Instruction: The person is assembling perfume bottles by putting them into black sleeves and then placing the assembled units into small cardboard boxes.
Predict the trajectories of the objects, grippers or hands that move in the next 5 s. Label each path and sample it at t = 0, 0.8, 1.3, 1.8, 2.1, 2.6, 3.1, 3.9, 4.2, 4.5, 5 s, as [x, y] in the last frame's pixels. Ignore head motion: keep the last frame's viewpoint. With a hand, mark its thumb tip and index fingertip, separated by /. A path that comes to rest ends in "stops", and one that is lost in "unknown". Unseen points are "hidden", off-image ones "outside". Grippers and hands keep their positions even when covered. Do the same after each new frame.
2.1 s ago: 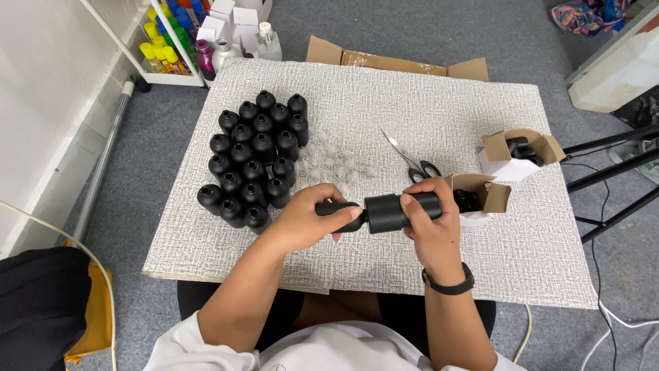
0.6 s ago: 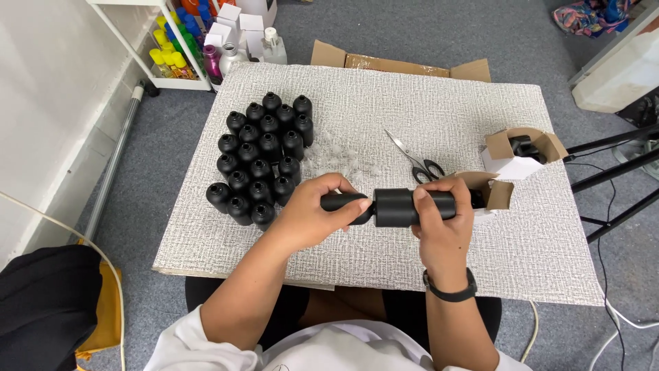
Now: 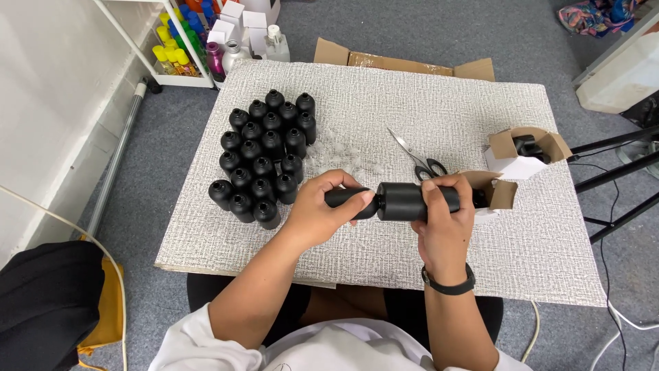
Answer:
black perfume bottle: [350, 202] [354, 201] [350, 204] [349, 204] [347, 208] [349, 209] [346, 208] [340, 213] [341, 209] [343, 211] [349, 214]
black cylindrical capping tool: [416, 201] [419, 199] [417, 202] [413, 205] [410, 207] [413, 209] [410, 209] [401, 210] stops
left hand: [366, 196]/[362, 194] [370, 219]/[371, 184] [365, 213]/[355, 200] [369, 214]/[353, 199] [369, 220]/[356, 202] [366, 220]/[355, 202] [365, 224]/[357, 199] [350, 221]/[348, 207] [350, 215]/[350, 205] [353, 220]/[354, 204] [359, 229]/[359, 204]
right hand: [430, 178]/[430, 186] [436, 180]/[437, 186] [426, 182]/[429, 185] [423, 185]/[426, 190] [421, 185]/[420, 191] [422, 188]/[423, 194] [424, 190]/[425, 195] [406, 190]/[408, 194] [415, 190]/[417, 196] [408, 189]/[412, 195] [407, 186]/[411, 191]

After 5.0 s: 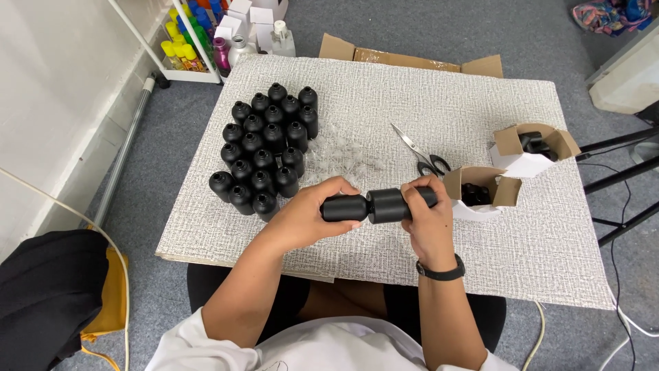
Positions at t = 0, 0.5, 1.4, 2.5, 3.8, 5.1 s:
black perfume bottle: [345, 208] [353, 198] [340, 200] [335, 210] [334, 198] [371, 142]
black cylindrical capping tool: [402, 203] [418, 197] [406, 196] [397, 203] [386, 201] [429, 153]
left hand: [354, 223]/[355, 198] [363, 205]/[368, 175] [363, 208]/[356, 188] [333, 189]/[340, 205] [348, 213]/[344, 188] [362, 119]/[378, 130]
right hand: [404, 181]/[408, 186] [429, 179]/[433, 183] [415, 174]/[418, 179] [407, 185]/[413, 191] [398, 181]/[397, 188] [379, 135]/[390, 109]

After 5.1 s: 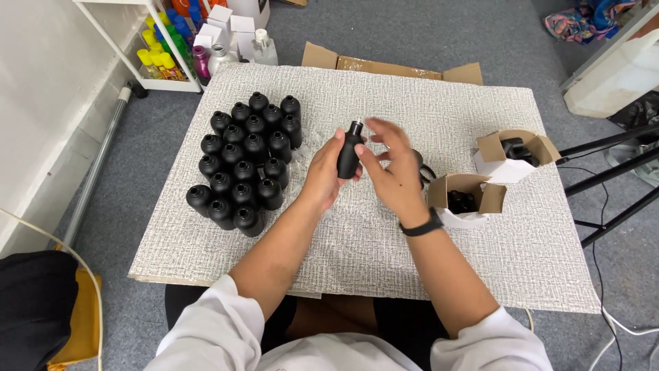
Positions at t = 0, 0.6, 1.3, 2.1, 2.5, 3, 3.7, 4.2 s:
black perfume bottle: [350, 154] [348, 167] [346, 161] [350, 153] [351, 152] [351, 154] stops
left hand: [340, 130]/[357, 141] [335, 140]/[359, 155] [337, 141]/[349, 139] [348, 147]/[345, 130] [358, 155]/[348, 141] [343, 145]/[342, 132] [343, 143]/[346, 133] [336, 141]/[347, 137]
right hand: [357, 147]/[367, 120] [361, 159]/[353, 138] [351, 162]/[358, 138] [358, 164]/[367, 137] [344, 171]/[365, 140] [349, 169]/[365, 142] [348, 169]/[359, 140] [361, 163]/[358, 137]

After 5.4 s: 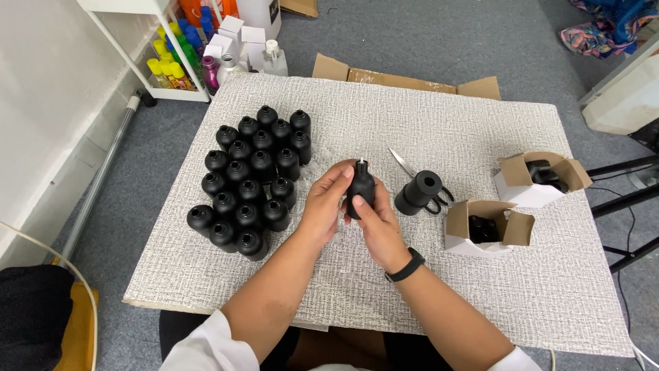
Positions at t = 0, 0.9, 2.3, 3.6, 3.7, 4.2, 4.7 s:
right hand: [358, 198]/[358, 177] [359, 192]/[359, 180] [355, 202]/[354, 186] [365, 199]/[373, 169] [366, 199]/[373, 169] [366, 199]/[367, 177] [369, 196]/[363, 180]

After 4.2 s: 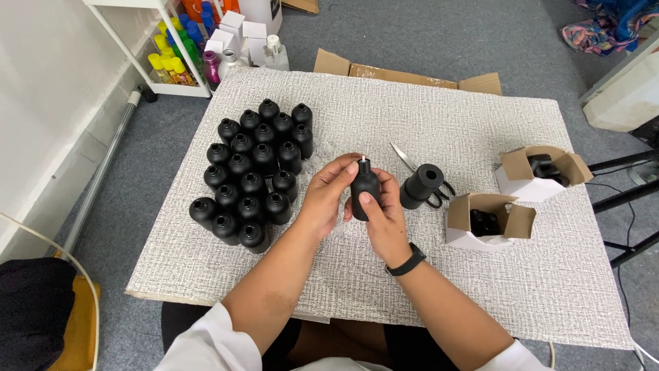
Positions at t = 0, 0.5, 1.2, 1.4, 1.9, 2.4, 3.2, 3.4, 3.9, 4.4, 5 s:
black perfume bottle: [366, 192] [363, 189] [367, 181] [366, 180] [365, 177] [364, 177] [359, 171] [360, 169] [357, 172] [359, 170] [352, 168]
left hand: [354, 165]/[362, 166] [353, 165]/[365, 166] [358, 167]/[361, 152] [358, 170]/[359, 152] [365, 174]/[362, 149] [362, 170]/[363, 151] [353, 166]/[361, 155] [350, 166]/[357, 154] [350, 165]/[351, 151] [345, 161]/[357, 152] [332, 155]/[356, 152]
right hand: [367, 191]/[368, 169] [370, 188]/[364, 172] [366, 185]/[367, 166] [369, 184]/[370, 165] [377, 179]/[368, 167] [379, 180]/[367, 165] [368, 181]/[365, 164] [374, 181]/[365, 165] [362, 185]/[363, 168] [369, 184]/[377, 154] [357, 192]/[352, 179]

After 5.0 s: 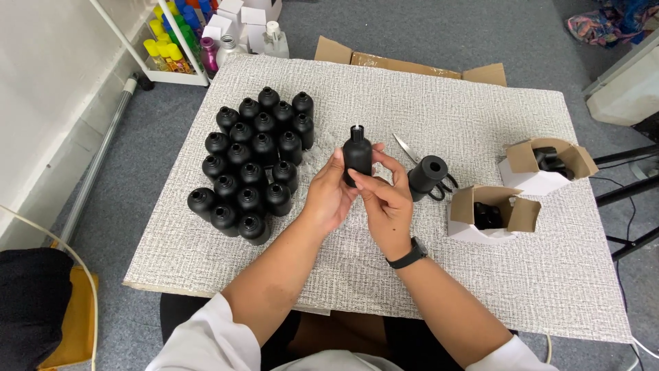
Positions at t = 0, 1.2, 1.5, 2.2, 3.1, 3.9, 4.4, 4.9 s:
black perfume bottle: [357, 159] [358, 162] [370, 173] [386, 192] [388, 193] [388, 192] [388, 192] [395, 211]
left hand: [336, 145]/[361, 142] [354, 151]/[358, 147] [368, 161]/[372, 161] [396, 189]/[395, 180] [397, 190]/[395, 181] [397, 189]/[395, 181] [397, 189]/[395, 180] [411, 220]/[398, 191]
right hand: [361, 183]/[357, 170] [358, 178]/[373, 149] [405, 178]/[405, 174] [488, 205]/[483, 214] [479, 205]/[482, 213] [477, 206]/[480, 212] [479, 209]/[481, 216] [476, 211]/[479, 220]

